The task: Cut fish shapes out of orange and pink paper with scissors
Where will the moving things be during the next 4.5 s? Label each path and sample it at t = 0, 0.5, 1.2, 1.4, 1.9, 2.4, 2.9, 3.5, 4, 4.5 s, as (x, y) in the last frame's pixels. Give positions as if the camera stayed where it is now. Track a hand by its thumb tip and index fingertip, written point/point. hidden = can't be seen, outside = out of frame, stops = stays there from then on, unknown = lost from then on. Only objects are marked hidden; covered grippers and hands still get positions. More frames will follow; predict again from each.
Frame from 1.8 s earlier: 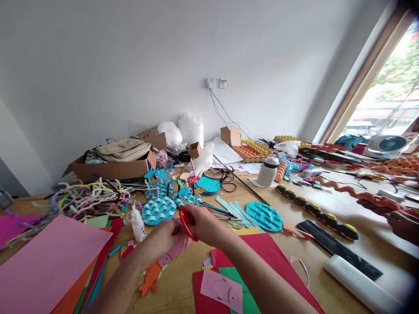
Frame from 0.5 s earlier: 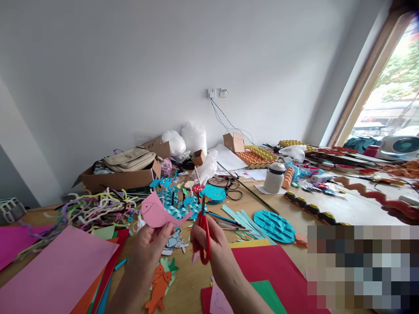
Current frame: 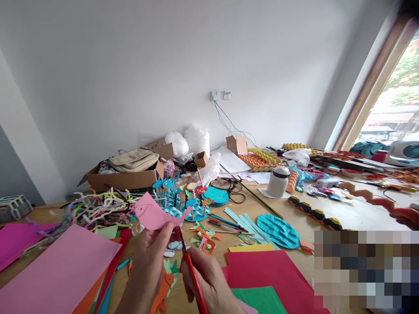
red-handled scissors: (188, 260) (197, 264) (200, 266) (201, 265) (205, 265) (210, 268) stops
pink paper fish: (155, 215) (157, 217) (160, 219) (161, 219) (166, 218) (169, 223) (172, 224) (177, 220) stops
left hand: (176, 220)/(177, 225) (179, 229)/(181, 236) (180, 231)/(182, 239) (180, 232)/(182, 241) (184, 234)/(185, 240) (184, 239)/(189, 250) (187, 244)/(191, 253) (188, 239)/(191, 248) (189, 238)/(192, 247) (192, 239)/(195, 247)
right hand: (179, 260)/(189, 280) (190, 264)/(205, 280) (195, 266)/(210, 281) (197, 266)/(213, 281) (200, 266)/(217, 285) (203, 268)/(220, 285) (205, 272)/(221, 289) (205, 271)/(224, 286) (206, 268)/(221, 288) (206, 267)/(223, 287)

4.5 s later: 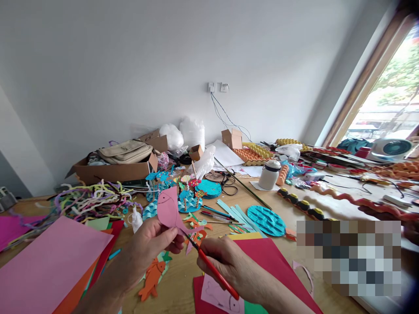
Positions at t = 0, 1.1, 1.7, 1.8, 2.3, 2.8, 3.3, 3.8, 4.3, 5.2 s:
left hand: (182, 228)/(185, 236) (181, 229)/(183, 236) (178, 227)/(181, 236) (179, 228)/(180, 237) (180, 228)/(183, 238) (179, 221)/(176, 232) (180, 220)/(176, 228) (183, 223)/(178, 235) stops
right hand: (195, 254)/(211, 272) (194, 256)/(208, 274) (196, 256)/(211, 270) (194, 256)/(209, 270) (198, 258)/(210, 269) (193, 258)/(206, 273) (188, 248)/(186, 270) (188, 247)/(181, 266) (187, 247)/(185, 266) (186, 245)/(187, 266)

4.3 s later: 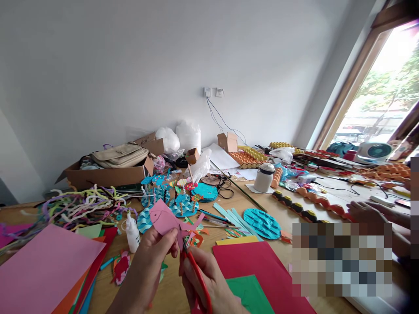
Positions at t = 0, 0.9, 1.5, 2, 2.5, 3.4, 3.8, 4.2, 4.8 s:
red-handled scissors: (191, 260) (190, 258) (190, 259) (190, 259) (189, 259) (184, 255) stops
left hand: (178, 229)/(175, 245) (179, 226)/(175, 243) (177, 228)/(172, 248) (178, 229)/(173, 246) (176, 229)/(173, 244) (171, 226)/(167, 237) (169, 228)/(167, 238) unknown
right hand: (183, 254)/(181, 274) (182, 251)/(183, 274) (182, 252)/(182, 274) (183, 253)/(189, 274) (182, 254)/(185, 275) (174, 251)/(184, 271) stops

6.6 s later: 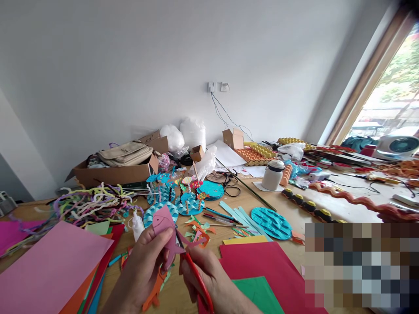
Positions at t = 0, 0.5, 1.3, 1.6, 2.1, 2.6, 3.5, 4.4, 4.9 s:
pink paper fish: (168, 232) (170, 234) (171, 233) (170, 234) (172, 238) (172, 240) (173, 244) stops

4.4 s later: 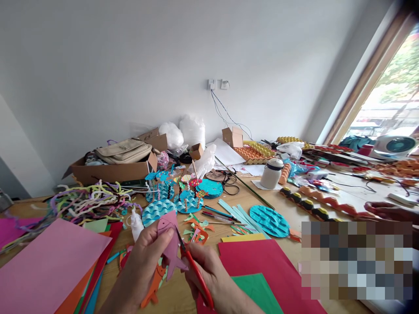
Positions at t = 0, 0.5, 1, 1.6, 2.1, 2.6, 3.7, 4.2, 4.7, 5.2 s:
pink paper fish: (172, 243) (172, 244) (171, 244) (172, 248) (172, 249) (172, 250) (170, 252) (170, 252) (169, 251) (170, 255)
right hand: (177, 255)/(187, 275) (178, 254)/(190, 274) (181, 252)/(192, 274) (179, 257)/(190, 275) (180, 256)/(190, 278) (183, 260)/(193, 277) (181, 260)/(192, 278) (181, 259)/(195, 278) stops

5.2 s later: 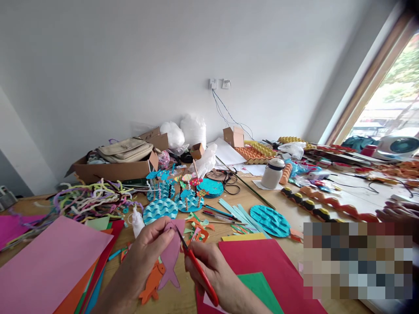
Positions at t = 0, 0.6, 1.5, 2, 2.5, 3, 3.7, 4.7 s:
red-handled scissors: (191, 255) (190, 256) (190, 255) (189, 256) (189, 254) (190, 254) (195, 245) (201, 227)
left hand: (178, 227)/(175, 240) (177, 228)/(175, 240) (178, 227)/(172, 241) (178, 229)/(180, 241) (178, 228)/(177, 242) (180, 228)/(178, 243) (181, 225)/(174, 239) (186, 231)/(176, 237)
right hand: (183, 257)/(196, 273) (181, 255)/(194, 274) (182, 254)/(199, 270) (182, 254)/(198, 271) (180, 255)/(197, 271) (180, 252)/(195, 271) (187, 239)/(191, 260) (182, 253)/(193, 240)

